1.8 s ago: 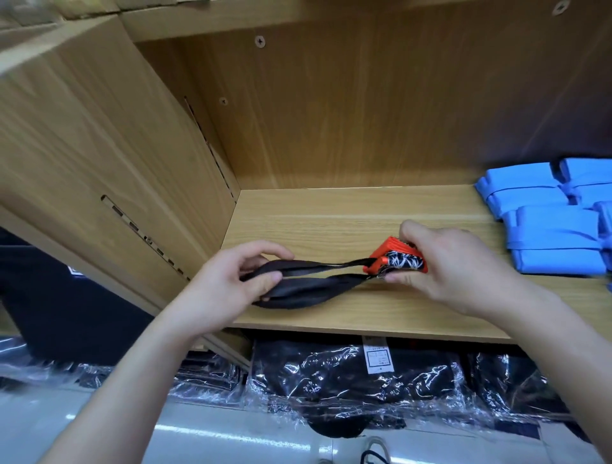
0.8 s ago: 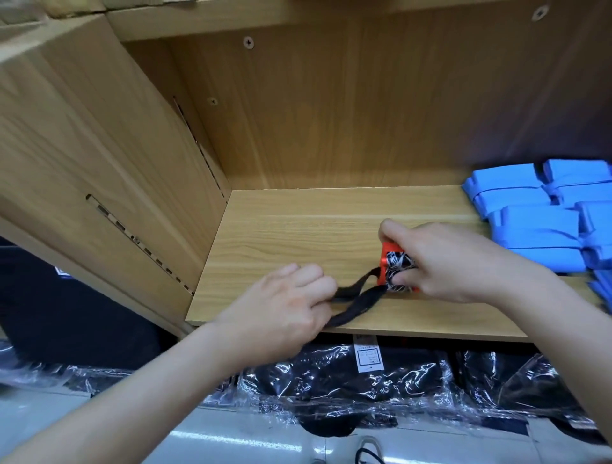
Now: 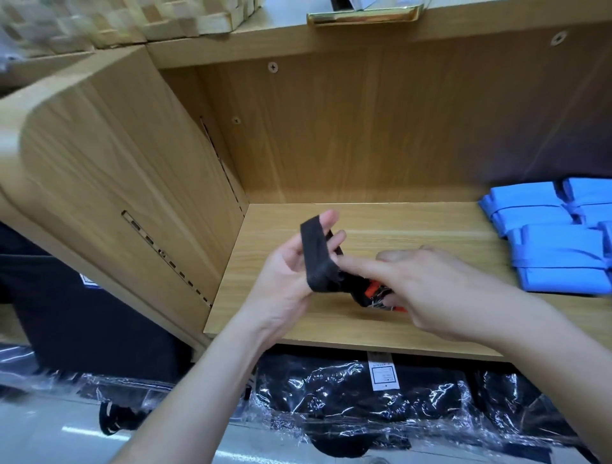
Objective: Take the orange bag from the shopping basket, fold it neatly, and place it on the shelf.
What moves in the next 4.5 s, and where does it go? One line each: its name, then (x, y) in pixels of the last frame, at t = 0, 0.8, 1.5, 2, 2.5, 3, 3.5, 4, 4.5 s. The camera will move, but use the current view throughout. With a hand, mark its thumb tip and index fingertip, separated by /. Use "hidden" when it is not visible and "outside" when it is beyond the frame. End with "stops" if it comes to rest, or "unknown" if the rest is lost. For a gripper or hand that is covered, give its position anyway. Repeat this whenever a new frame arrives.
orange tote bag with black handles: (380, 295) (395, 298) (389, 305) (380, 304) (403, 306) (393, 311) (382, 305) (406, 304) (410, 292)
left hand: (348, 260)/(338, 215) (345, 301)/(359, 263) (334, 249)/(341, 209) (352, 249)/(350, 233) (345, 304)/(346, 293) (343, 283)/(354, 241) (349, 249)/(368, 234) (362, 307)/(355, 277) (384, 266)/(405, 237)
right hand: (377, 288)/(328, 256) (385, 300)/(353, 294) (374, 303)/(350, 262) (367, 310)/(339, 260) (391, 307)/(356, 283) (382, 313)/(359, 251) (370, 309)/(340, 264) (397, 310)/(366, 276) (404, 258)/(400, 254)

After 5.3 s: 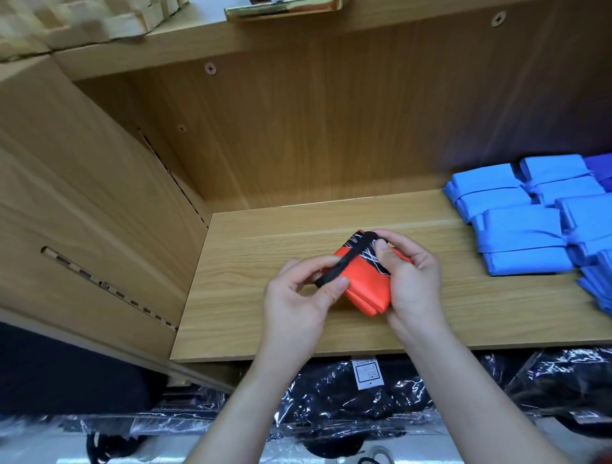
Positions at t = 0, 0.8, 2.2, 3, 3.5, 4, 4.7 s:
orange tote bag with black handles: (364, 272) (376, 269) (366, 273) (402, 278) (401, 238) (433, 206) (441, 194)
left hand: (348, 278)/(343, 254) (369, 270)/(358, 242) (370, 275)/(343, 244) (390, 254)/(404, 246) (395, 241)/(386, 213) (428, 206)/(426, 180) (431, 200)/(433, 188)
right hand: (373, 245)/(371, 234) (391, 230)/(381, 229) (384, 245)/(365, 255) (389, 254)/(395, 236) (427, 250)/(444, 227) (495, 248)/(506, 217) (543, 254)/(536, 233)

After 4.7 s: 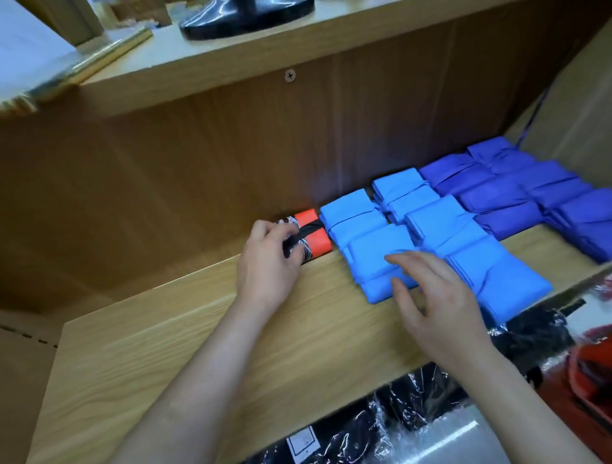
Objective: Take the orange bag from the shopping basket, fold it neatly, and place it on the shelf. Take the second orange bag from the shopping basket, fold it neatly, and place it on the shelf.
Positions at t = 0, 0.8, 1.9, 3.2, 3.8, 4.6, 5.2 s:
left hand: (300, 244)/(298, 231) outside outside outside outside outside outside
right hand: (396, 280)/(388, 259) outside outside outside outside outside outside

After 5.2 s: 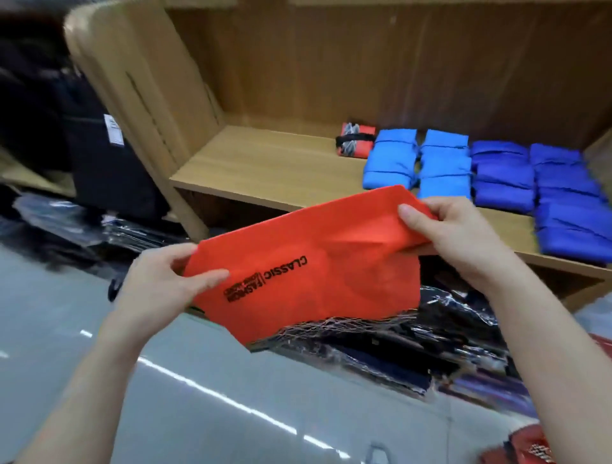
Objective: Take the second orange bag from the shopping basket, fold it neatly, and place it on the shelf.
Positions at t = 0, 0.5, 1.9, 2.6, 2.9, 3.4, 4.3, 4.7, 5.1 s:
orange tote bag with black handles: (311, 268) (248, 182) (261, 166) (261, 169) (264, 171) (263, 177) (260, 174) (261, 175) (265, 180)
left hand: (228, 271)/(226, 262) (128, 158)/(132, 180) (196, 192)/(212, 171) (207, 177)/(208, 163) (208, 181)/(221, 171) (193, 195)/(210, 176) (223, 72)/(222, 60) (205, 160)/(205, 170) (215, 167)/(209, 167)
right hand: (390, 207)/(388, 226) (302, 89)/(318, 102) (272, 204)/(281, 175) (292, 188)/(300, 190) (292, 195)/(285, 179) (287, 211)/(275, 187) (285, 180)/(290, 184) (288, 180)/(292, 185) (295, 180)/(304, 161)

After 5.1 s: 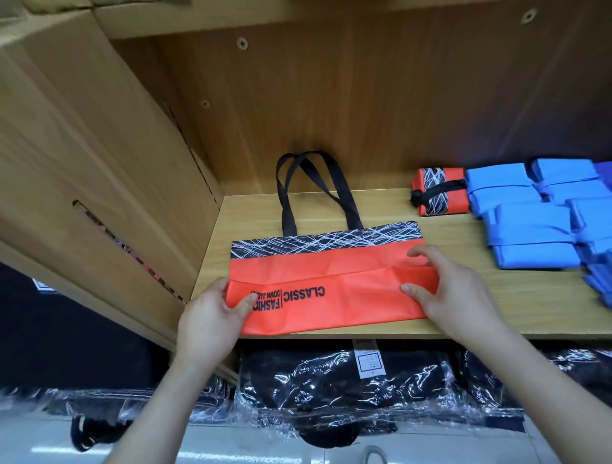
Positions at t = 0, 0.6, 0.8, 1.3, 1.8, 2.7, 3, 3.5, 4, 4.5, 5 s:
orange tote bag with black handles: (330, 280) (329, 287) (331, 287) (331, 280) (321, 287) (318, 325) (316, 286) (317, 269) (303, 276) (309, 293) (300, 288)
left hand: (257, 291)/(244, 292) (251, 347)/(268, 293) (230, 329)/(256, 302) (249, 285)/(228, 291) (280, 340)/(274, 300) (282, 362)/(299, 314) (283, 312)/(300, 298) (303, 288)/(291, 284) (312, 318)/(313, 286) (279, 342)/(308, 301) (295, 290)/(280, 279)
right hand: (400, 285)/(406, 251) (389, 341)/(368, 283) (415, 328)/(390, 296) (402, 272)/(417, 267) (398, 254)/(386, 212) (307, 313)/(303, 282) (342, 318)/(322, 303) (319, 291)/(340, 242) (321, 285)/(327, 259) (301, 278)/(314, 224) (302, 259)/(283, 253)

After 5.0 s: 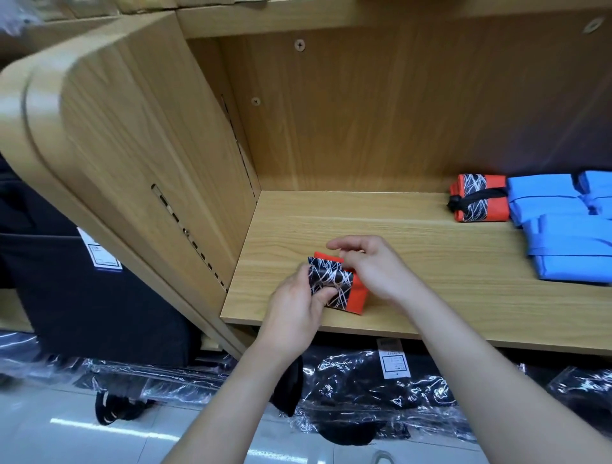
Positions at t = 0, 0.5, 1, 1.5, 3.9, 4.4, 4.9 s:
orange tote bag with black handles: (338, 283) (350, 285) (362, 282) (384, 286) (415, 287) (418, 296) (414, 317)
left hand: (334, 284)/(318, 273) (347, 283)/(332, 255) (353, 280)/(352, 265) (378, 307)/(373, 271) unknown
right hand: (341, 255)/(323, 247) (376, 254)/(356, 248) (354, 258)/(370, 276) (369, 292)/(387, 271) (403, 288)/(405, 262) (400, 290)/(365, 251) (389, 316)/(353, 280)

